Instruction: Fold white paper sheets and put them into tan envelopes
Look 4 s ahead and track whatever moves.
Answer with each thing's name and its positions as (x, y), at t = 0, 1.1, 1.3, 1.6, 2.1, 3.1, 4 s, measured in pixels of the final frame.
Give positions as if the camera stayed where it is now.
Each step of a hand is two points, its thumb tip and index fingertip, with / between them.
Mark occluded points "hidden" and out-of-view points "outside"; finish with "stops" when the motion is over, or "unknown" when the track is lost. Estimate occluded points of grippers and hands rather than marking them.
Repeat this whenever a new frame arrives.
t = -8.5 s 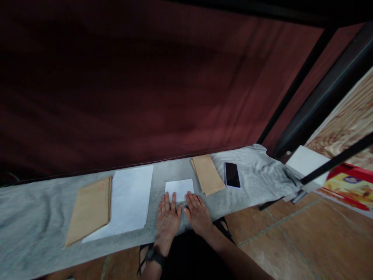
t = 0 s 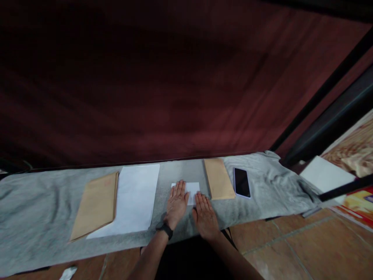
folded white paper: (185, 193) (179, 195) (181, 203) stops
left hand: (187, 194)/(185, 184) (164, 207)/(160, 193) (186, 213)/(185, 199) (185, 213)/(185, 200) (178, 214)/(172, 201) (185, 209)/(183, 196) (187, 215)/(186, 201)
right hand: (195, 209)/(195, 196) (195, 198)/(187, 197) (196, 215)/(188, 212) (188, 208)/(184, 199) (190, 205)/(191, 193) (190, 208)/(188, 197) (194, 218)/(192, 204)

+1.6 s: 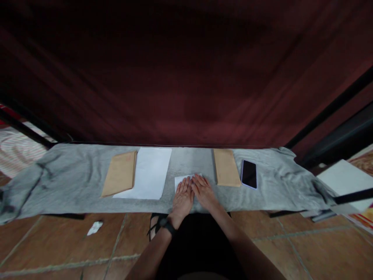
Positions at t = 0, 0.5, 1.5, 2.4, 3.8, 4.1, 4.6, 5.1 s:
left hand: (191, 192)/(192, 182) (185, 192)/(181, 180) (192, 189)/(191, 178) (194, 193)/(193, 182) (199, 195)/(202, 182) (199, 193)/(199, 185) (195, 187)/(193, 176) (187, 190)/(183, 178)
right hand: (195, 187)/(192, 180) (197, 186)/(198, 177) (197, 188)/(196, 180) (200, 197)/(199, 185) (205, 193)/(199, 190) (206, 199)/(199, 195) (200, 190)/(201, 179) (199, 191)/(203, 179)

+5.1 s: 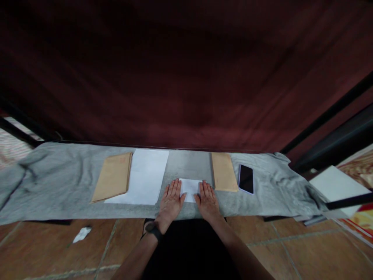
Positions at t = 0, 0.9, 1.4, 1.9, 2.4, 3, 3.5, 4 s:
folded white paper: (190, 191) (191, 192) (195, 178) (189, 188) (192, 179) (193, 187) stops
left hand: (184, 195)/(180, 182) (184, 196)/(181, 183) (175, 192)/(172, 182) (180, 195)/(180, 196) (176, 194)/(183, 184) (180, 204)/(185, 192) (189, 205)/(189, 190) (189, 199)/(187, 186)
right hand: (196, 196)/(201, 184) (201, 186)/(197, 181) (203, 182)/(203, 184) (199, 189)/(199, 187) (209, 174)/(200, 176) (205, 187)/(205, 178) (191, 203)/(188, 191) (198, 205)/(200, 191)

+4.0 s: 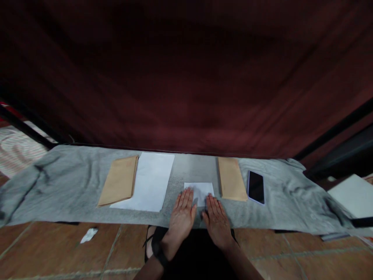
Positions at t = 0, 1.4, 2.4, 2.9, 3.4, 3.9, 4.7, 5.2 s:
left hand: (195, 206)/(193, 192) (182, 199)/(181, 186) (192, 212)/(187, 195) (191, 201)/(190, 188) (191, 202)/(188, 188) (187, 219)/(191, 203) (117, 196)/(107, 190) (110, 197)/(95, 193)
right hand: (204, 213)/(207, 198) (209, 201)/(203, 200) unknown

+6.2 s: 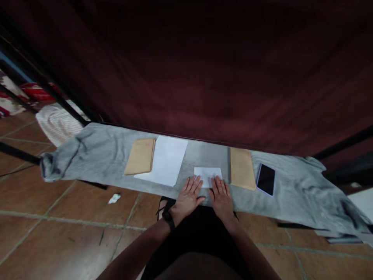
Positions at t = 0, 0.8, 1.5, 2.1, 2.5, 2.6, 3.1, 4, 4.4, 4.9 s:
folded white paper: (208, 177) (208, 178) (208, 177) (208, 176) (207, 169) (207, 167) (210, 177) (205, 178) stops
left hand: (204, 200)/(204, 183) (205, 203)/(206, 186) (205, 184)/(204, 173) (203, 181)/(200, 168) (200, 172)/(200, 170) (199, 170)/(199, 170) (207, 196)/(213, 189) (197, 179)/(196, 178) (210, 185)/(209, 175) (203, 186)/(198, 173)
right hand: (210, 192)/(212, 180) (212, 196)/(215, 183) (212, 192)/(214, 181) (214, 171)/(209, 167) (218, 166)/(212, 165) (221, 163)/(214, 162) (218, 180)/(217, 174) (208, 192)/(208, 181) (209, 193)/(208, 182) (213, 194)/(215, 183)

